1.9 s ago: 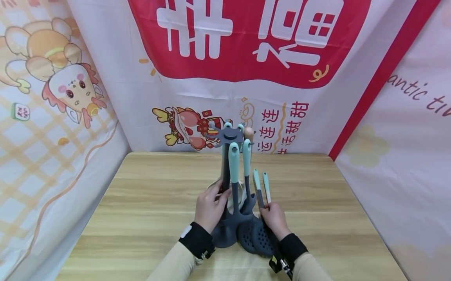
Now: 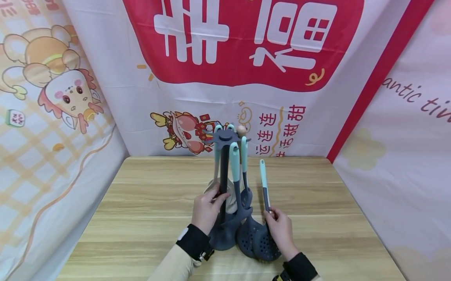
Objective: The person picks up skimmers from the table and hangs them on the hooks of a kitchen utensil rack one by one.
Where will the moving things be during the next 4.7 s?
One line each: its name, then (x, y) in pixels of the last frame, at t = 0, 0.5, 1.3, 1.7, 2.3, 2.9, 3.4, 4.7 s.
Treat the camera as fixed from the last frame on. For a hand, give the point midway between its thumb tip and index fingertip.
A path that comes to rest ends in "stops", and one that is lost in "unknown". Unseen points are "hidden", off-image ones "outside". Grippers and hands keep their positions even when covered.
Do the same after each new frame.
gray skimmer with mint handle: (267, 205) (269, 204) (268, 198) (265, 198) (255, 202) (247, 203) (242, 203) (239, 202)
right hand: (263, 209) (264, 207) (263, 203) (260, 205) (250, 210) (245, 213) (241, 212) (238, 213)

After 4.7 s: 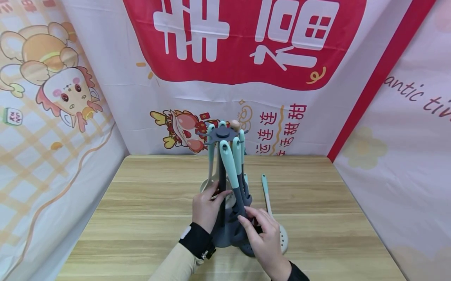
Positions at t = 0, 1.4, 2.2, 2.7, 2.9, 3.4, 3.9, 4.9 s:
right hand: (237, 212) (229, 213) (230, 205) (233, 204) (233, 204) (232, 207) (243, 200) (265, 201)

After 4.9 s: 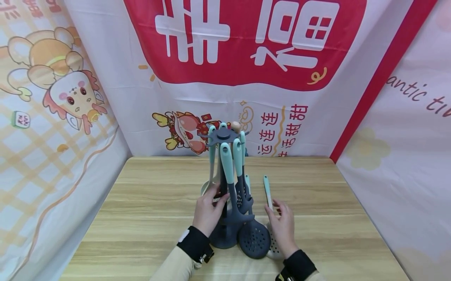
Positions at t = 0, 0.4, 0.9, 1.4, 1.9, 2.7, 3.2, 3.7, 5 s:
white skimmer with mint handle: (271, 208) (271, 208) (271, 207) (272, 207) (271, 207) (279, 203) (285, 197) (286, 190) (273, 183)
right hand: (266, 202) (268, 207) (270, 210) (268, 214) (267, 214) (272, 209) (279, 201) (280, 196) (267, 197)

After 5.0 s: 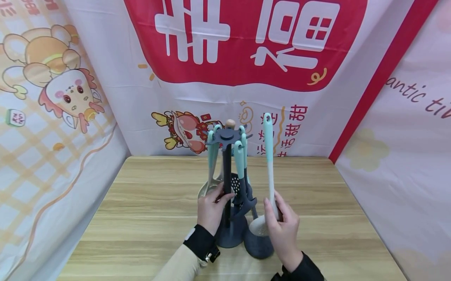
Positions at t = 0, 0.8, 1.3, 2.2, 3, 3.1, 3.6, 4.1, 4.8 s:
white skimmer with mint handle: (271, 183) (261, 195) (253, 203) (248, 204) (247, 204) (247, 204) (246, 204) (242, 204) (234, 203)
right hand: (265, 197) (257, 212) (252, 218) (249, 219) (248, 219) (248, 220) (246, 220) (240, 222) (229, 219)

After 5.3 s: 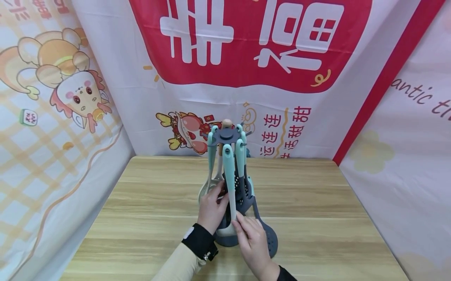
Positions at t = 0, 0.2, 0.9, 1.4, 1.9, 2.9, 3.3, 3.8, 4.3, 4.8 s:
right hand: (230, 216) (231, 215) (241, 208) (252, 208) (254, 211) (253, 214) stops

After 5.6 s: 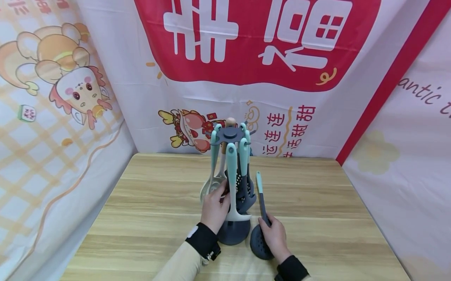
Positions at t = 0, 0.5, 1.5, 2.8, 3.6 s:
gray skimmer with mint handle: (263, 210) (269, 208) (272, 205) (270, 197) (266, 194)

